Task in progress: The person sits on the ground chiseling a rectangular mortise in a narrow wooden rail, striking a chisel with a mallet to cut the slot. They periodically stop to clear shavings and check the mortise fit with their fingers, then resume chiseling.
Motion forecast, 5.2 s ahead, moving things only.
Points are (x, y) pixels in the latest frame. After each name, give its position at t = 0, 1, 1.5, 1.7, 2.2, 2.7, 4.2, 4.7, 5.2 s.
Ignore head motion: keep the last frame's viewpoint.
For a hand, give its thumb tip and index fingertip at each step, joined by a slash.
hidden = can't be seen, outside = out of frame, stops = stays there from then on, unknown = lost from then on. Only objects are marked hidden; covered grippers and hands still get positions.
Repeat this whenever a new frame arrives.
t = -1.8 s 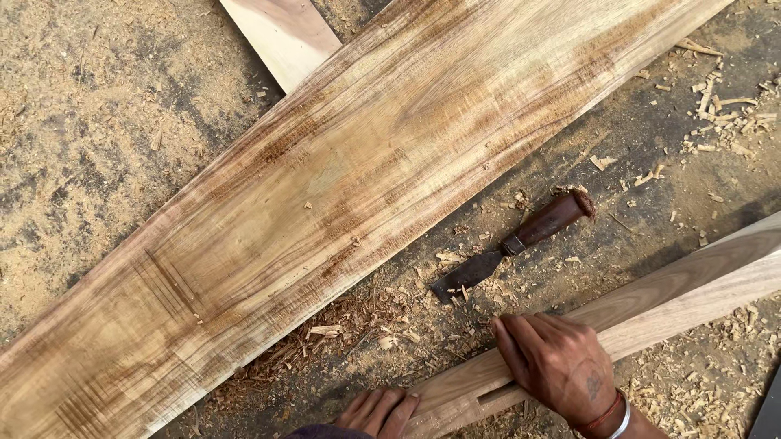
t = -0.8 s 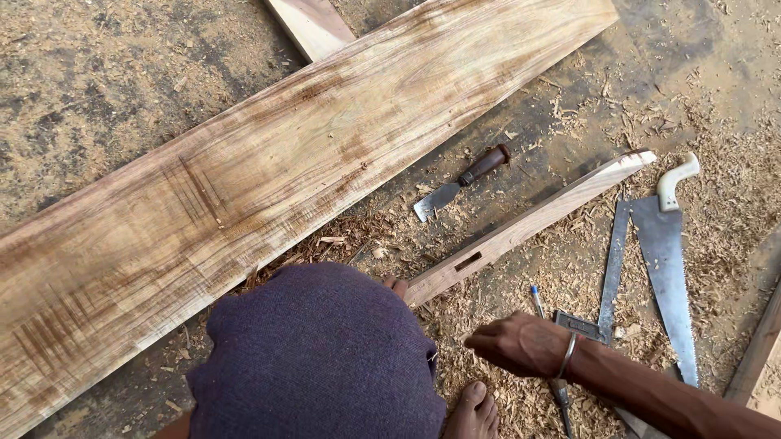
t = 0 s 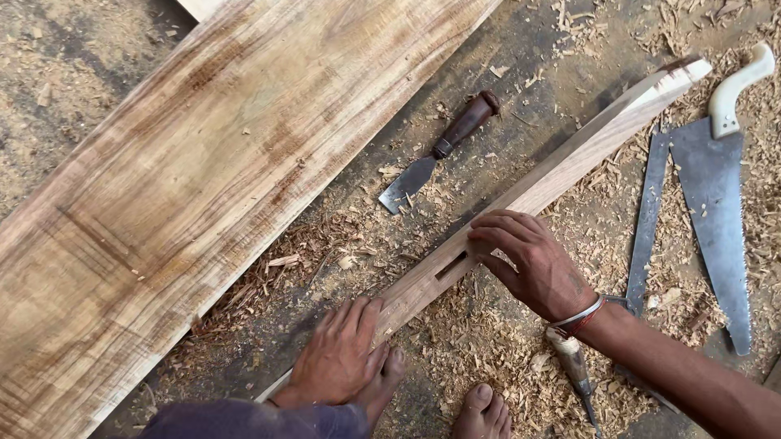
narrow wooden rail with mortise: (512, 210) (461, 219) (435, 206) (436, 203) (442, 209) (457, 214) (464, 234) (455, 233) (455, 233)
left hand: (386, 342)/(374, 298) (373, 337)/(368, 294) (361, 351)/(355, 310) (362, 354)/(358, 313) (373, 349)/(369, 311) (371, 345)/(363, 304) outside outside unknown
right hand: (475, 263)/(470, 237) (473, 252)/(465, 228) (470, 282)/(459, 246) (477, 290)/(467, 249) (481, 284)/(470, 247) (480, 285)/(467, 248) outside outside outside

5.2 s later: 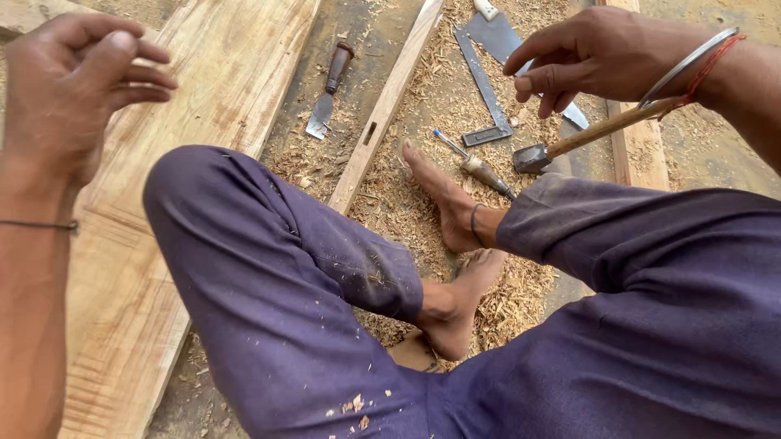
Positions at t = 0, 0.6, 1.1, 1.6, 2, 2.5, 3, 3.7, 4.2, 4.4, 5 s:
narrow chisel with pale wooden handle: (488, 177) (488, 177) (492, 96) (343, 21) (394, 37) (409, 67) (420, 79) (413, 71) (435, 56) (426, 39) (425, 49)
adze-headed hammer with wooden handle: (586, 135) (586, 135) (586, 135) (586, 135) (578, 183) (538, 191) (573, 135) (500, 100) (567, 110) (584, 109) (575, 103)
left hand: (126, 41)/(138, 33) outside outside outside outside outside outside outside outside outside outside
right hand: (521, 80)/(515, 71) (486, 128)/(490, 122) (455, 45)/(470, 42) (363, 105)/(382, 120) (375, 131)/(376, 136) (377, 136)/(377, 134) (382, 133)/(375, 120) outside/(414, 0) outside outside outside

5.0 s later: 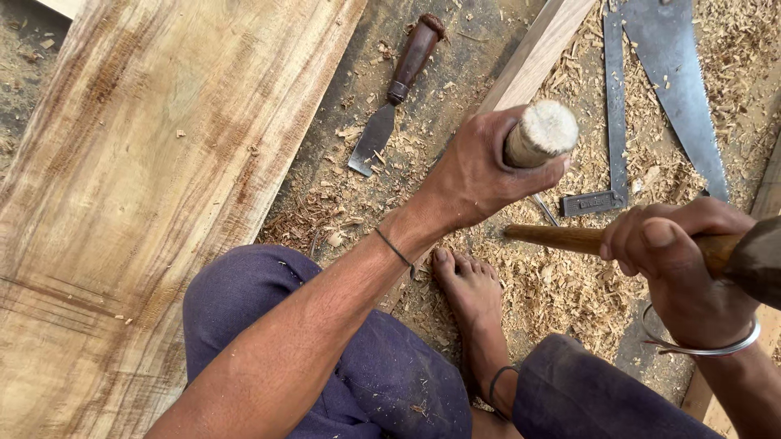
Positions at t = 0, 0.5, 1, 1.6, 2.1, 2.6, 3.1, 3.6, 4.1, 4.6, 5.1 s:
narrow chisel with pale wooden handle: (537, 137) (527, 146) (531, 139) (533, 152) (531, 164) (516, 140) (550, 165) (562, 169) (561, 143) (565, 178) (559, 224)
adze-headed hammer with wooden handle: (708, 252) (666, 195) (642, 188) (653, 194) (723, 279) (718, 287) (715, 286) (752, 287) outside (717, 218) (677, 222)
left hand: (568, 170)/(556, 144) (562, 179)/(550, 159) (571, 162)/(558, 136) (567, 185)/(558, 168) (595, 171)/(571, 170) (567, 169)/(543, 168) (586, 195)/(570, 179) (591, 205)/(578, 182) (586, 175)/(571, 163) (593, 195)/(578, 175) (586, 256)/(581, 229)
right hand: (656, 229)/(652, 249) (573, 212)/(559, 206) (582, 197)/(598, 224) (614, 221)/(636, 249) (679, 248)/(666, 266) (695, 269)/(676, 275) (676, 275)/(663, 277) (773, 232)/(769, 251) (442, 273)/(436, 253) (665, 230)/(667, 251) (620, 232)/(624, 247)

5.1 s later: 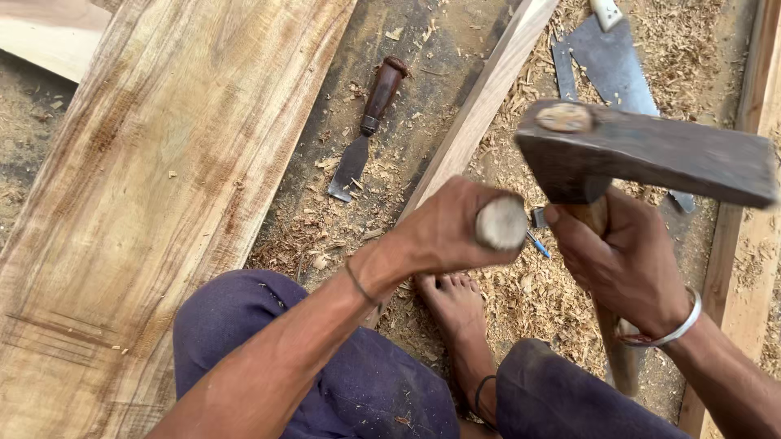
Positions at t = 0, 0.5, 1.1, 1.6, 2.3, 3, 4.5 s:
narrow chisel with pale wooden handle: (499, 224) (496, 144) (491, 150) (474, 169) (484, 187) (493, 155) (486, 185)
adze-headed hammer with wooden handle: (592, 213) (652, 261) (629, 243) (578, 203) (589, 202) (648, 264) (568, 210)
left hand: (524, 251)/(520, 228) (527, 174)/(511, 169) (521, 175)/(508, 163) (514, 185)/(503, 170) (514, 204)/(499, 200) (525, 175)/(510, 175) (527, 210)/(523, 186)
right hand: (562, 230)/(569, 244) (602, 240)/(603, 259) (576, 223)/(579, 249) (588, 211)/(576, 187) (548, 214)/(562, 241) (603, 248)/(598, 268) (536, 226)/(547, 232)

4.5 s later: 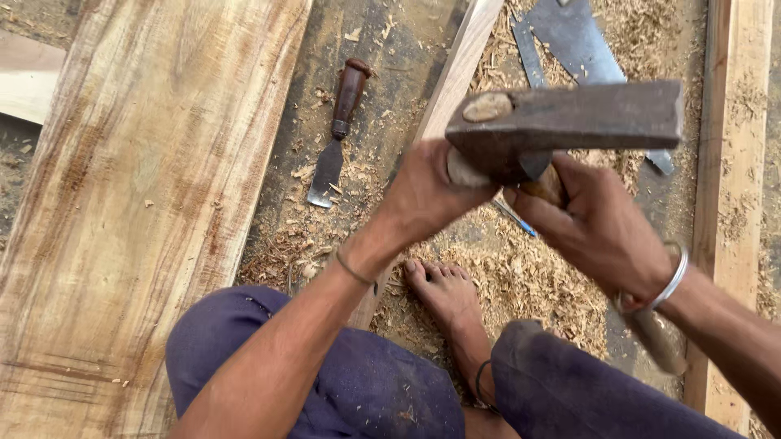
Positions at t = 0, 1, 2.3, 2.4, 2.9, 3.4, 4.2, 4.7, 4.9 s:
narrow chisel with pale wooden handle: (464, 168) (470, 120) (462, 121) (443, 128) (458, 107) (431, 130) (471, 154) (472, 149) (472, 146)
adze-headed hammer with wooden handle: (547, 183) (647, 203) (675, 193) (530, 149) (619, 199) (629, 209) (670, 203) (647, 159) (697, 177)
left hand: (507, 188)/(500, 165) (497, 143)/(483, 140) (490, 131)/(479, 119) (493, 144)/(485, 116) (494, 115)/(481, 114) (487, 137)/(476, 142) (508, 169)/(494, 159) (507, 162)/(497, 146) (507, 162)/(494, 154)
right hand: (518, 202)/(530, 207) (599, 179)/(604, 208) (421, 261)/(420, 248) (505, 196)/(519, 200) (576, 186)/(580, 200) (583, 190)/(584, 214) (633, 180)/(637, 214) (464, 249)/(459, 230) (419, 273)/(409, 252)

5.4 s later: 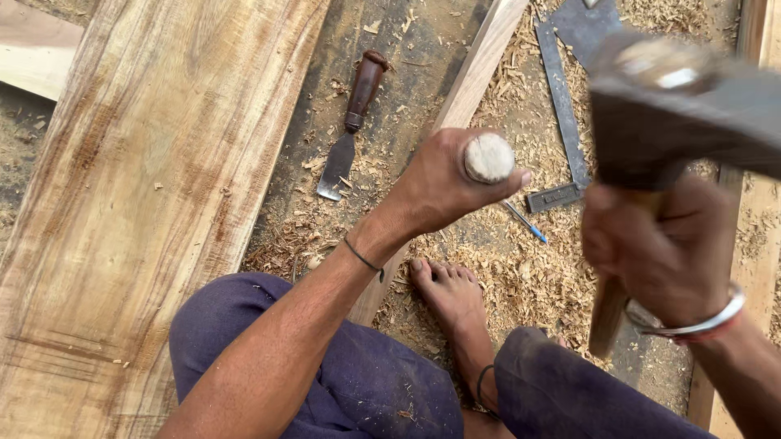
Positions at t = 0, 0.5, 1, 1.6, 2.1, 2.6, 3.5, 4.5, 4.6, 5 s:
narrow chisel with pale wooden handle: (487, 160) (479, 237) (499, 185) (481, 91) (478, 134) (471, 152) (459, 159) (471, 170) (474, 176) (480, 173)
adze-headed hammer with wooden handle: (641, 198) (587, 206) (640, 247) (653, 251) (658, 243) (634, 261) (544, 191) (647, 259) (637, 262) (681, 264)
left hand: (521, 184)/(506, 169) (515, 247)/(508, 227) (538, 164)/(517, 155) (518, 98)/(498, 103) (514, 154)/(500, 134) (508, 173)/(496, 139) (512, 181)/(496, 146) (517, 191)/(491, 185) (521, 196)/(494, 188) (518, 196)/(498, 182)
right hand: (584, 198)/(590, 223) (552, 210)/(558, 229) (601, 223)/(598, 247) (609, 222)/(607, 245) (608, 217)/(604, 238) (644, 207)/(635, 230) (520, 209)/(532, 224) (599, 240)/(594, 261) (589, 252)/(586, 268) (699, 221)/(716, 252)

